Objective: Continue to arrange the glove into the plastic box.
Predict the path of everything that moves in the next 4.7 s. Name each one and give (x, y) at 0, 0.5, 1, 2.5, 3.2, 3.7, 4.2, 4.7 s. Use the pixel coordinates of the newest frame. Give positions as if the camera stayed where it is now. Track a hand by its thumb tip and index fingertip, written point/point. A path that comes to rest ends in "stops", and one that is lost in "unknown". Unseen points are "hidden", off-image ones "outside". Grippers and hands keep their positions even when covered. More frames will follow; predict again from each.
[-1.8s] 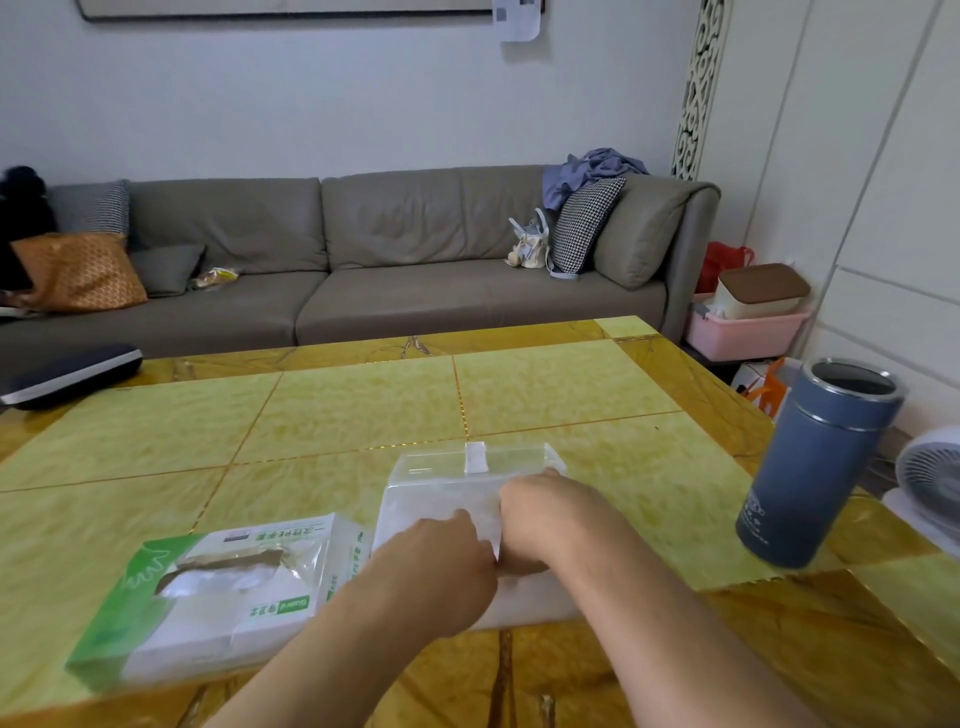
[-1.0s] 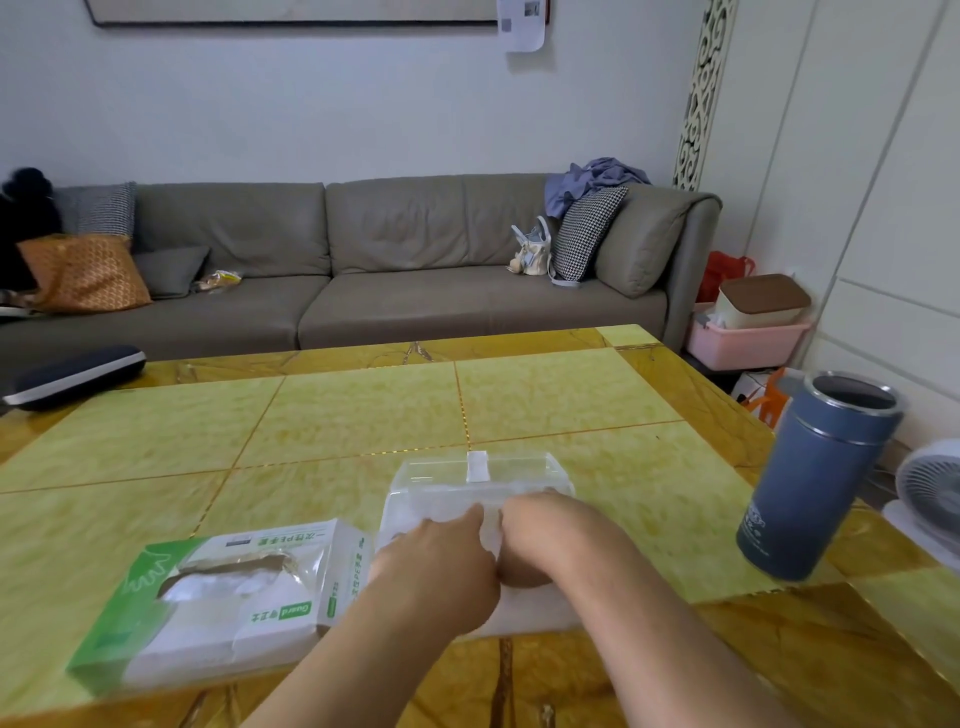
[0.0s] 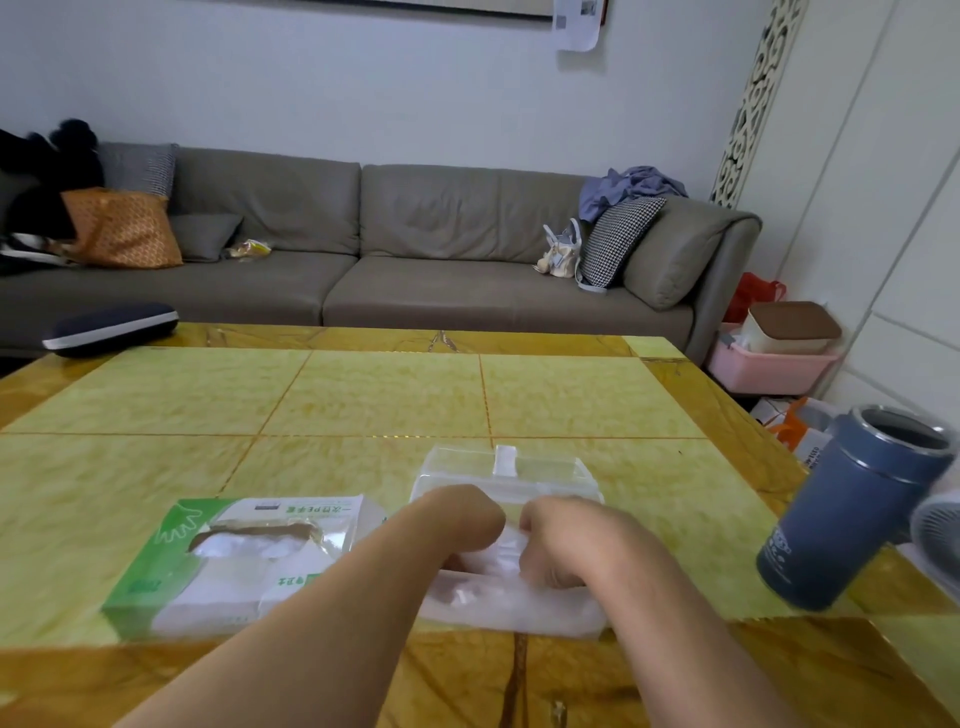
clear plastic glove: (502, 558) (510, 552) (504, 559) (485, 524) (485, 524) (485, 524) hidden hidden
clear plastic glove: hidden hidden hidden (279, 568) (227, 486) (215, 479) (294, 444) (402, 462)
left hand: (470, 527)/(477, 550) (432, 514)/(458, 492) (466, 513)/(467, 517) (289, 535)/(238, 542) (214, 422)/(222, 465) (213, 457)/(206, 428) (222, 438)/(232, 444) (312, 465)/(309, 479)
right hand: (543, 564)/(535, 558) (571, 526)/(545, 508) (528, 550)/(512, 538) (309, 673)/(278, 637) (295, 628)/(281, 614) (299, 596)/(272, 578) (319, 463)/(389, 359) (447, 414)/(454, 424)

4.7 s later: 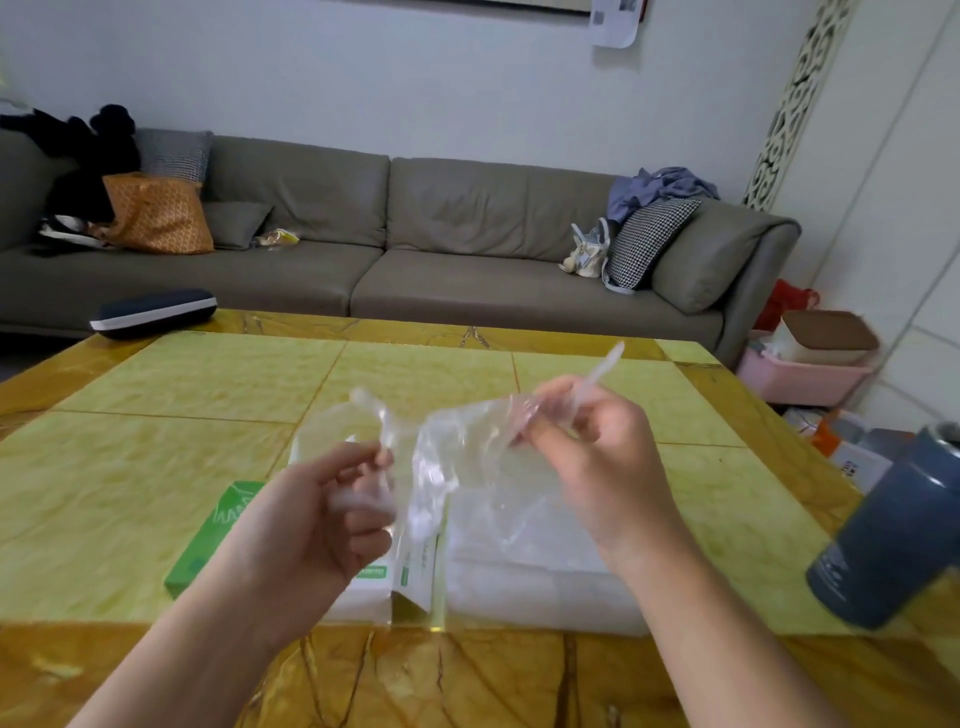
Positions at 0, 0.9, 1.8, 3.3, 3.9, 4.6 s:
clear plastic glove: (473, 458) (539, 490) (495, 454) (558, 536) (566, 538) (548, 553)
left hand: (383, 457)/(384, 471) (461, 464)/(488, 507) (418, 432)/(426, 449) (544, 560)/(548, 525) (539, 537)/(530, 546) (511, 578)/(505, 528)
right hand: (517, 412)/(523, 423) (602, 390)/(585, 444) (553, 462)/(552, 460) (574, 519)/(569, 507) (545, 556)/(536, 538) (554, 591)/(537, 518)

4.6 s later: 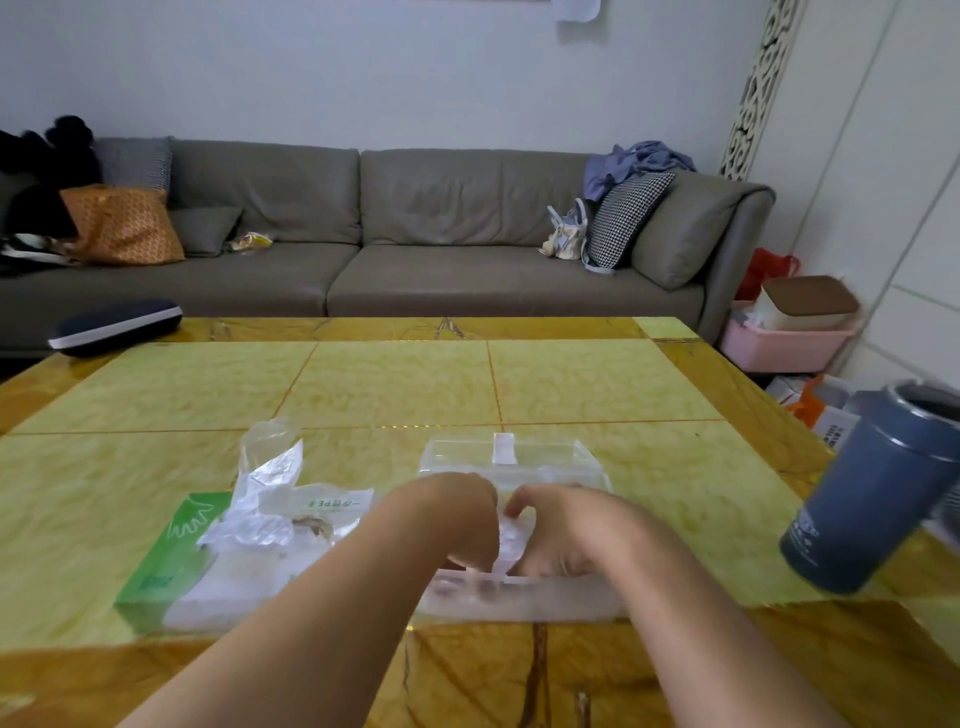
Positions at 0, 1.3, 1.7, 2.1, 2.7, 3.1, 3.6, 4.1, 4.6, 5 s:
clear plastic glove: (510, 543) (520, 543) (462, 527) (462, 527) (462, 527) (462, 527) hidden hidden hidden hidden
clear plastic glove: (262, 492) (262, 492) (262, 492) (289, 513) (254, 451) (249, 440) (368, 454) (405, 444) (479, 465) (523, 495)
left hand: (474, 571)/(470, 520) (473, 528)/(476, 529) (441, 486)/(480, 441) (255, 542)/(275, 492) (234, 443)/(254, 475) (203, 417)/(250, 429) (292, 445)/(317, 427) (347, 456)/(329, 385) (350, 486)/(348, 442) (518, 519)/(514, 488)
right hand: (519, 581)/(505, 508) (567, 528)/(533, 507) (549, 489)/(522, 497) (475, 458)/(446, 459) (330, 606)/(276, 592) (327, 526)/(317, 495) (452, 419)/(444, 441) (467, 441)/(467, 454) (566, 440)/(565, 453) (563, 476)/(580, 482)

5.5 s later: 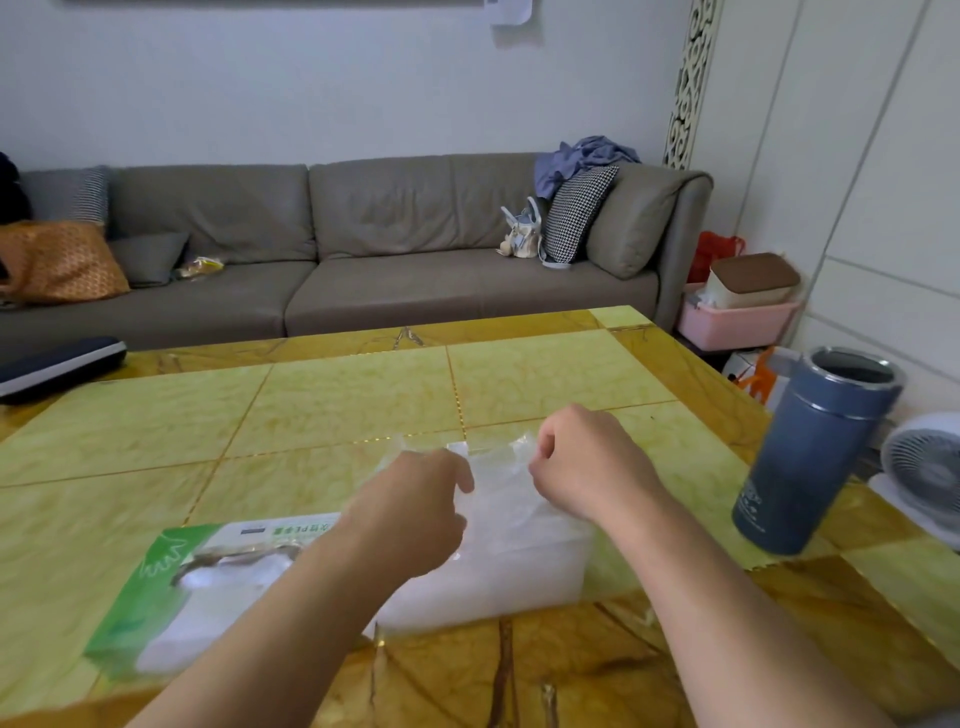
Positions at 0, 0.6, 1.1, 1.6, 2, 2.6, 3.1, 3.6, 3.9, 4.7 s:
clear plastic glove: (495, 510) (502, 520) (484, 533) (495, 525) (482, 537) (484, 556) (488, 563) (485, 556) (502, 543) (502, 543)
left hand: (456, 506)/(470, 476) (492, 541)/(476, 501) (479, 556)/(483, 506) (467, 541)/(472, 551) (449, 556)/(438, 497) (438, 546)/(441, 551) (439, 543)/(447, 546) (431, 543)/(437, 555) (417, 528)/(428, 538) (261, 563)/(263, 576)
right hand: (564, 469)/(562, 478) (570, 465)/(550, 446) (518, 554)/(510, 514) (510, 546)/(512, 546) (512, 581)/(512, 545) (512, 591)/(515, 551) (503, 595)/(517, 553) (522, 551)/(500, 523) (540, 477)/(505, 480) (301, 584)/(292, 598)

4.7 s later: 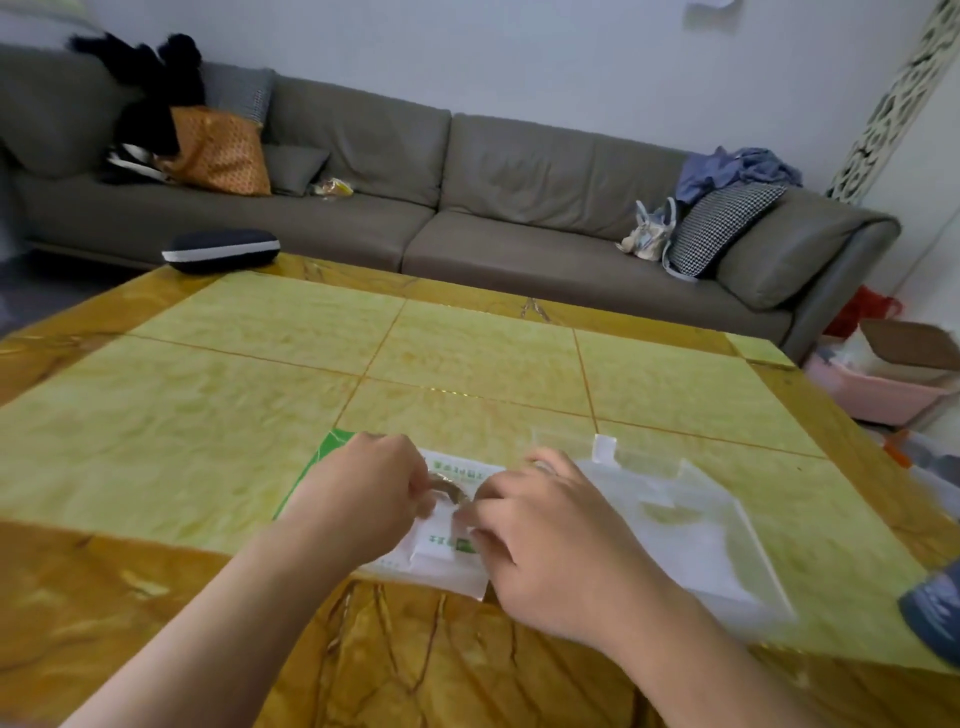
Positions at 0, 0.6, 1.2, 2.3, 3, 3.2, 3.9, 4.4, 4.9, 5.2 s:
clear plastic glove: (432, 507) (446, 487) (448, 402) (557, 473) (543, 471) (519, 431) (638, 472) (664, 508) (668, 539) (638, 507)
left hand: (427, 489)/(425, 502) (452, 443)/(455, 455) (410, 362)/(436, 388) (468, 437)/(490, 433) (461, 413)/(483, 408) (431, 406)/(459, 381) (531, 430)/(536, 379) (623, 520)/(647, 520) (641, 559)/(636, 538) (630, 532)/(632, 538)
right hand: (484, 526)/(462, 533) (489, 532)/(450, 536) (491, 534)/(449, 527) (619, 408)/(616, 452) (616, 395)/(610, 423) (590, 455)/(595, 463) (722, 469)/(717, 473) (734, 501)/(729, 498) (739, 505)/(716, 487) (661, 518)/(645, 486)

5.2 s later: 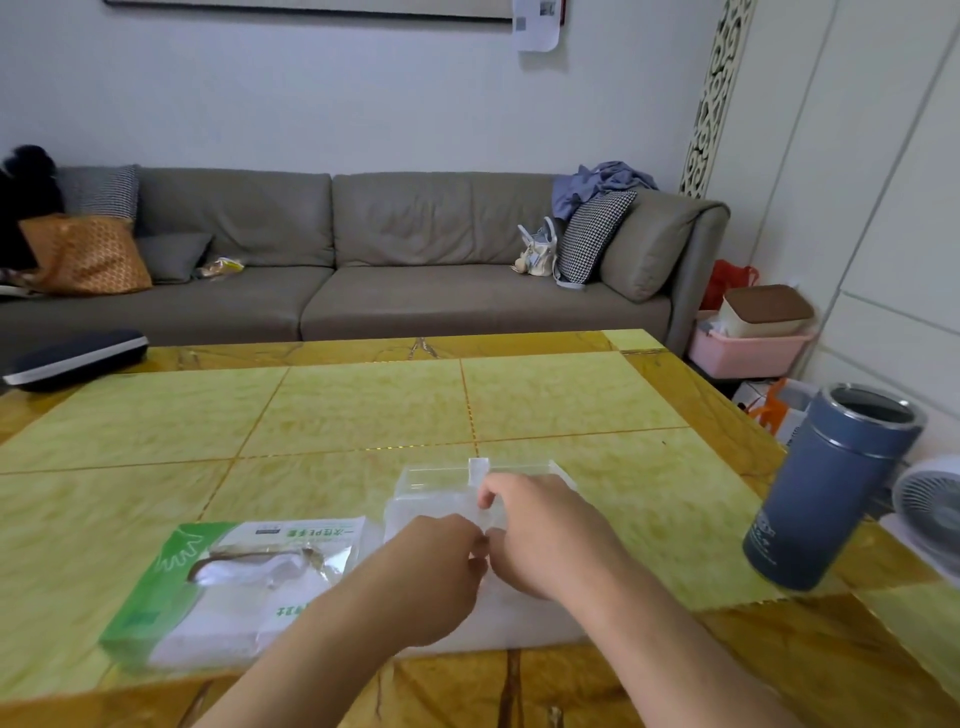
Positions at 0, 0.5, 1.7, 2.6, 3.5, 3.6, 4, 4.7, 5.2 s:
clear plastic glove: (477, 525) (486, 544) (488, 557) (484, 572) (448, 547) stops
clear plastic glove: hidden hidden hidden hidden hidden hidden (273, 575) (250, 516) (240, 511)
left hand: (472, 552)/(483, 556) (458, 566)/(455, 528) (452, 559)/(458, 558) (444, 547)/(447, 564) (258, 527)/(277, 516) (274, 545)/(269, 548) (277, 540)/(276, 556) (221, 503)/(233, 512) (192, 461)/(229, 483)
right hand: (493, 531)/(482, 504) (475, 575)/(459, 518) (505, 577)/(487, 547) (505, 577)/(499, 554) (463, 470)/(439, 473) (396, 513)/(368, 505) (311, 621)/(281, 613) (316, 623)/(286, 616) (288, 538)/(286, 531)

